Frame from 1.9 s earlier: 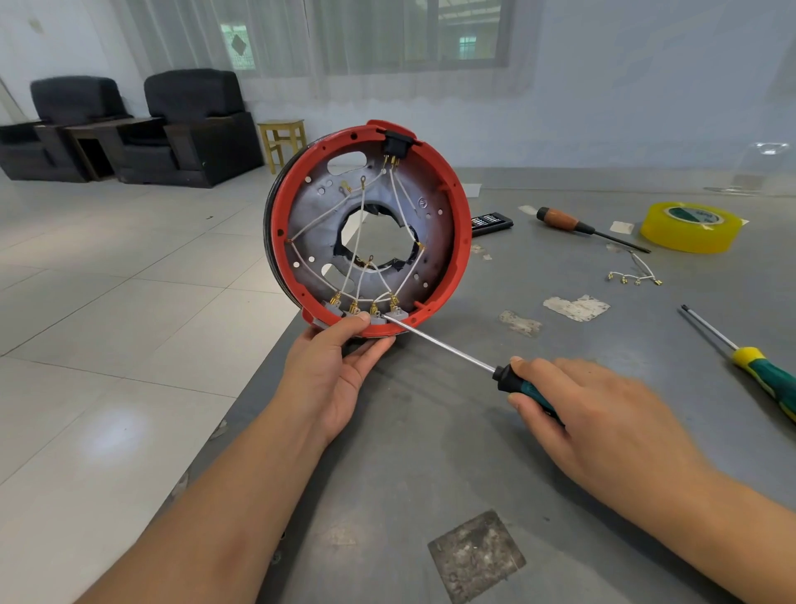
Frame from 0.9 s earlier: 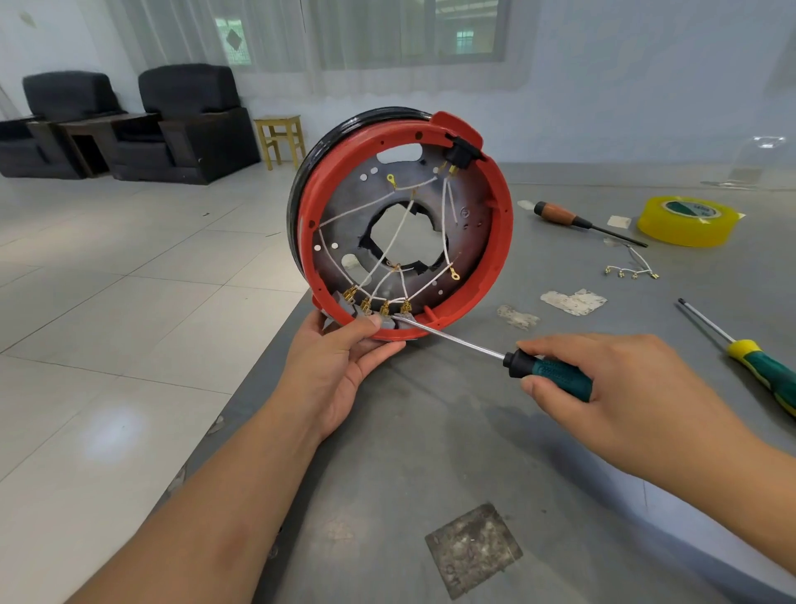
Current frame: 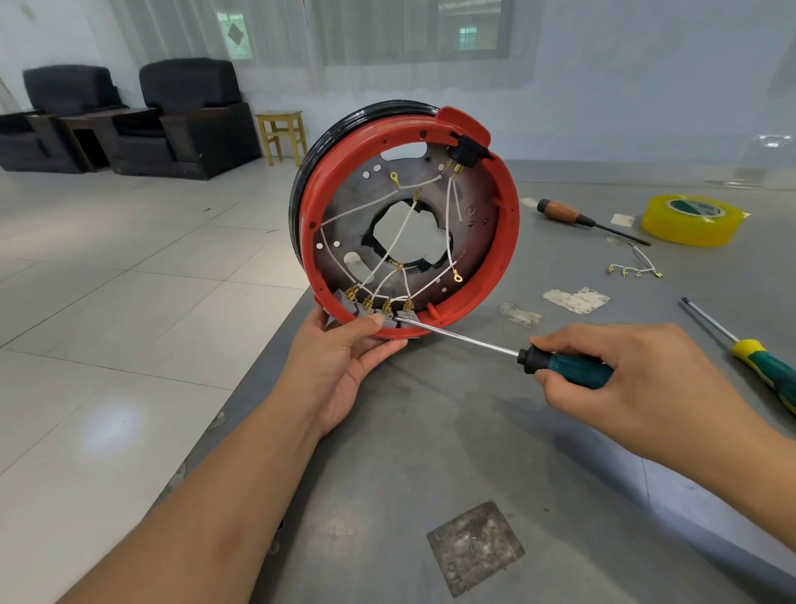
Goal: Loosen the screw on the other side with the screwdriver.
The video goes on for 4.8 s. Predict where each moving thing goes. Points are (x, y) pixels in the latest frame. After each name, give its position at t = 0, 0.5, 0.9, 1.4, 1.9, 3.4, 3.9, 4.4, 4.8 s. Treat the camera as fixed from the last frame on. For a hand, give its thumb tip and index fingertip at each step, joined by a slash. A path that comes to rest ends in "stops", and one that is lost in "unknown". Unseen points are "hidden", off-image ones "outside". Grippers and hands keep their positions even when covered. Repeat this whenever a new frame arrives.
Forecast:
round red and black appliance base: (405, 220) (401, 218) (384, 215) (393, 215) (381, 213) (376, 218) (406, 228) (425, 233) (427, 235)
teal and black screwdriver: (526, 357) (524, 361) (510, 367) (519, 359) (508, 366) (584, 309) (617, 318) (620, 331) (620, 331)
bent white wire bracket with brass terminals: (403, 273) (399, 270) (386, 269) (395, 269) (382, 267) (378, 267) (398, 276) (410, 274) (416, 275)
left hand: (384, 323)/(367, 298) (385, 322)/(366, 296) (376, 317)/(360, 295) (378, 319)/(364, 298) (374, 316)/(360, 300) (375, 308)/(361, 294) (389, 314)/(372, 296) (404, 319)/(390, 304) (408, 320)/(391, 303)
right hand: (545, 378)/(525, 353) (542, 378)/(525, 355) (529, 393)/(520, 364) (538, 379)/(520, 349) (528, 393)/(522, 359) (595, 331)/(597, 300) (622, 328)/(633, 323) (567, 331)/(581, 318) (429, 292)/(426, 267)

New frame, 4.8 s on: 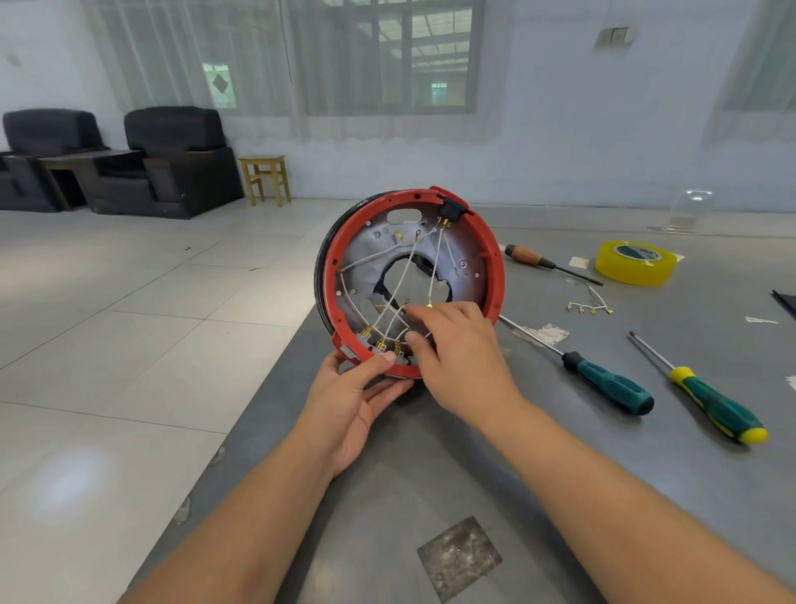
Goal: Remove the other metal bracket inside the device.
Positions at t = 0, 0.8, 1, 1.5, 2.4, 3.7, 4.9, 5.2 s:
round red and black appliance base: (409, 281) (411, 282) (405, 283) (412, 296) (410, 350) stops
bent white wire bracket with brass terminals: (400, 316) (418, 314) (456, 312) (456, 320) (463, 330) (417, 342) (562, 271) (569, 281)
left hand: (394, 356)/(378, 341) (392, 351)/(383, 344) (388, 348)/(391, 346) (385, 332)/(369, 350) (446, 380)/(438, 371) (404, 338)/(412, 336) (461, 365)/(458, 352) (459, 369)/(458, 347)
right hand: (413, 332)/(409, 309) (432, 323)/(427, 326) (468, 321)/(465, 324) (463, 327)/(460, 334) (469, 333)/(466, 343) (430, 339)/(424, 337) (565, 283)/(564, 284) (581, 285)/(587, 286)

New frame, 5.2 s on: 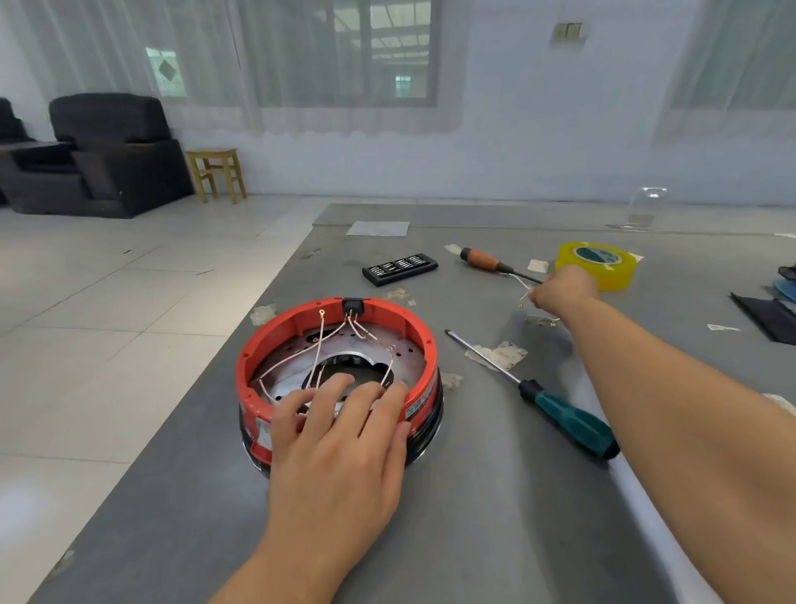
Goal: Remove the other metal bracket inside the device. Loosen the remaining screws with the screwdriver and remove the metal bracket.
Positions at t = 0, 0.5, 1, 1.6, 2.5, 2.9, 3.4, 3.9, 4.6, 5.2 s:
round red and black appliance base: (340, 377) (340, 377) (340, 377) (340, 380) (351, 308) (340, 305) (329, 306) (320, 305) (304, 306) (324, 302)
teal and black screwdriver: (529, 390) (529, 390) (529, 390) (529, 390) (529, 390) (529, 390) (529, 390) (530, 380) (442, 441) (460, 446)
short white wire bracket: hidden hidden hidden hidden (332, 367) (326, 371) (321, 372) (317, 369) (301, 368) (306, 374)
left hand: (392, 419)/(393, 388) (391, 418)/(392, 388) (369, 413)/(374, 381) (251, 384)/(270, 381) (309, 398)/(248, 338) (312, 419)/(304, 376) (303, 415)/(275, 376) (295, 410)/(259, 369) (281, 413)/(246, 364) (284, 419)/(261, 364)
right hand: (540, 295)/(546, 294) (542, 302)/(547, 299) (448, 319)/(450, 310) (409, 360)/(405, 395) (426, 365)/(452, 305) (419, 359)/(434, 309) (463, 376)/(466, 352) (533, 381)/(546, 385) (461, 451)/(446, 420) (481, 455)/(466, 428)

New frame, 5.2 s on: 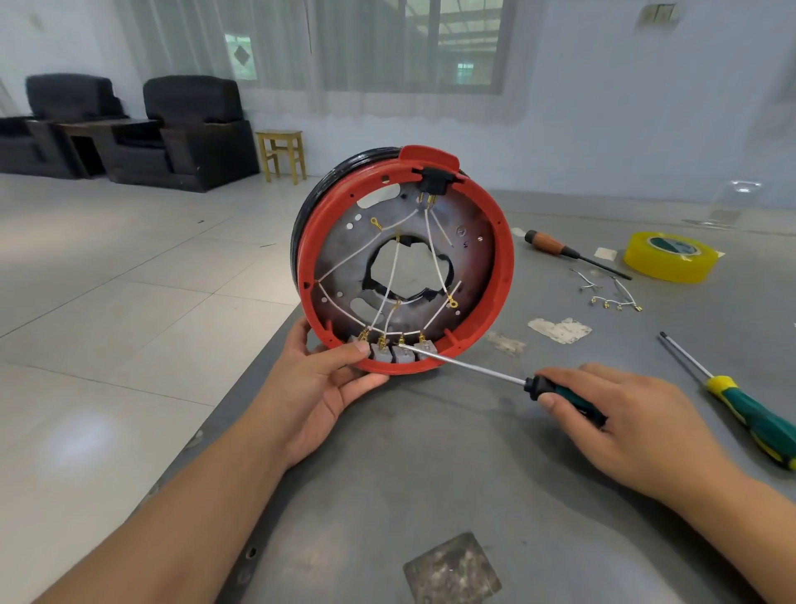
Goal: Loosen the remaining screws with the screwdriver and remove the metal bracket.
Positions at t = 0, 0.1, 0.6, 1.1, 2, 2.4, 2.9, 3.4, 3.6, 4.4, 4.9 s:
round red and black appliance base: (403, 262) (406, 262) (408, 260) (412, 261) (390, 256) (370, 252) (352, 251) (353, 251) (372, 249) (352, 251) (361, 252)
teal and black screwdriver: (532, 386) (533, 385) (536, 382) (532, 384) (519, 390) (507, 394) (494, 396) (496, 398) (505, 398) (493, 399) (575, 349)
short white wire bracket: (389, 318) (392, 318) (392, 321) (395, 323) (380, 317) (367, 308) (353, 309) (353, 309) (363, 310) (344, 307) (347, 306)
left hand: (371, 352)/(349, 307) (372, 354)/(350, 308) (372, 357)/(350, 305) (375, 357)/(353, 307) (367, 349)/(344, 310) (357, 342)/(334, 314) (353, 336)/(335, 319) (353, 338)/(333, 318) (357, 340)/(339, 313) (351, 338)/(336, 319) (357, 333)/(343, 319)
right hand: (550, 399)/(534, 378) (551, 398)/(536, 378) (553, 395)/(540, 371) (550, 398)/(533, 371) (538, 407)/(527, 375) (524, 412)/(516, 377) (510, 416)/(508, 382) (511, 414)/(504, 390) (520, 409)/(512, 390) (506, 413)/(500, 390) (579, 357)/(583, 344)

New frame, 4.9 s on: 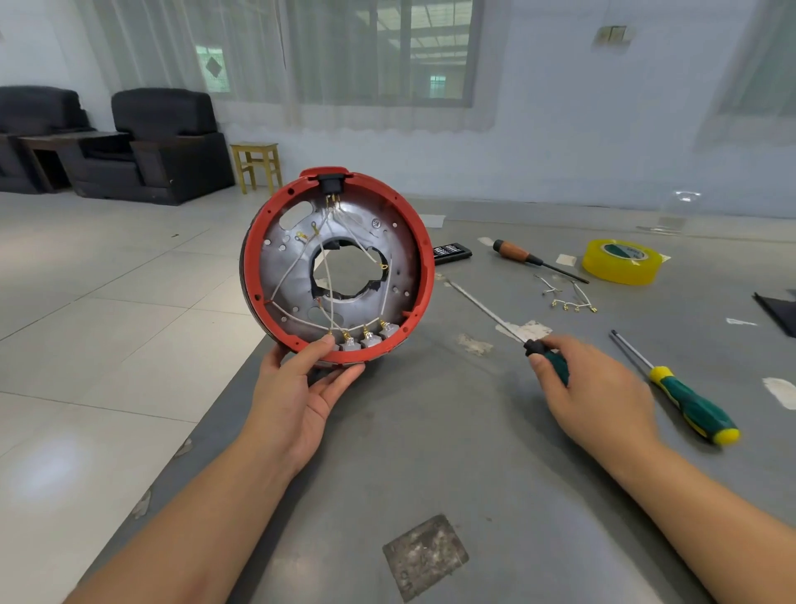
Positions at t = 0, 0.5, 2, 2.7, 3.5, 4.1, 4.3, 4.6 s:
round red and black appliance base: (338, 266) (377, 275) (392, 279) (401, 275) (387, 278) (389, 348) stops
short white wire bracket: (327, 316) (362, 326) (377, 330) (381, 339) (395, 338) (400, 326) (392, 320) (378, 334)
left hand: (336, 341)/(323, 329) (364, 352)/(339, 330) (338, 350)/(297, 281) (352, 370)/(361, 351) (370, 374)/(378, 349) (377, 381)/(392, 359) (382, 377)/(393, 358) (358, 321)/(360, 310)
right hand: (537, 355)/(541, 344) (540, 360)/(547, 354) (381, 342)/(381, 344) (390, 345)/(385, 344) (413, 340)/(411, 342) (410, 335)/(408, 337) (404, 332)/(400, 335) (388, 337)/(378, 327)

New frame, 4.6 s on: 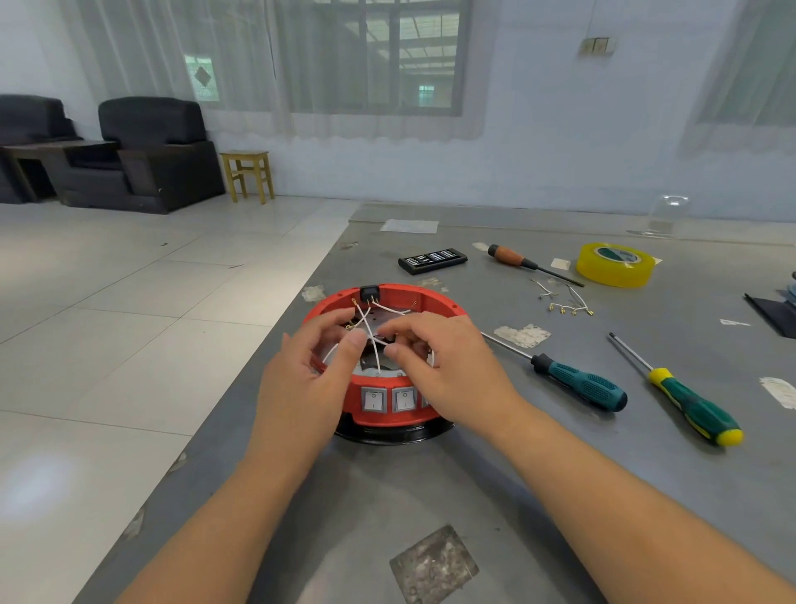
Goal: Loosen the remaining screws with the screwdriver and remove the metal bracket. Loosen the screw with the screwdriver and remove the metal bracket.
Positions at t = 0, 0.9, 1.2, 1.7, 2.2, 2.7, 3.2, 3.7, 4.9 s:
round red and black appliance base: (387, 361) (387, 361) (389, 353) (388, 345) (390, 341) (390, 341) (390, 350) (385, 302) (387, 283)
short white wire bracket: (379, 340) (396, 329) (491, 275) (509, 280) (516, 286) (522, 284) stops
left hand: (359, 328)/(361, 316) (370, 329)/(361, 305) (463, 369)/(446, 350) (454, 361)/(436, 367) (455, 360)/(438, 361) (444, 335)/(451, 320) (334, 336)/(300, 331) (324, 329)/(296, 296) (362, 357)/(328, 336)
right hand: (388, 343)/(378, 333) (412, 336)/(410, 333) (504, 293)/(507, 299) (530, 283)/(531, 283) (525, 289)/(537, 285) (469, 302)/(473, 298) (460, 322)/(446, 333) (452, 322)/(460, 289) (468, 319)/(465, 292)

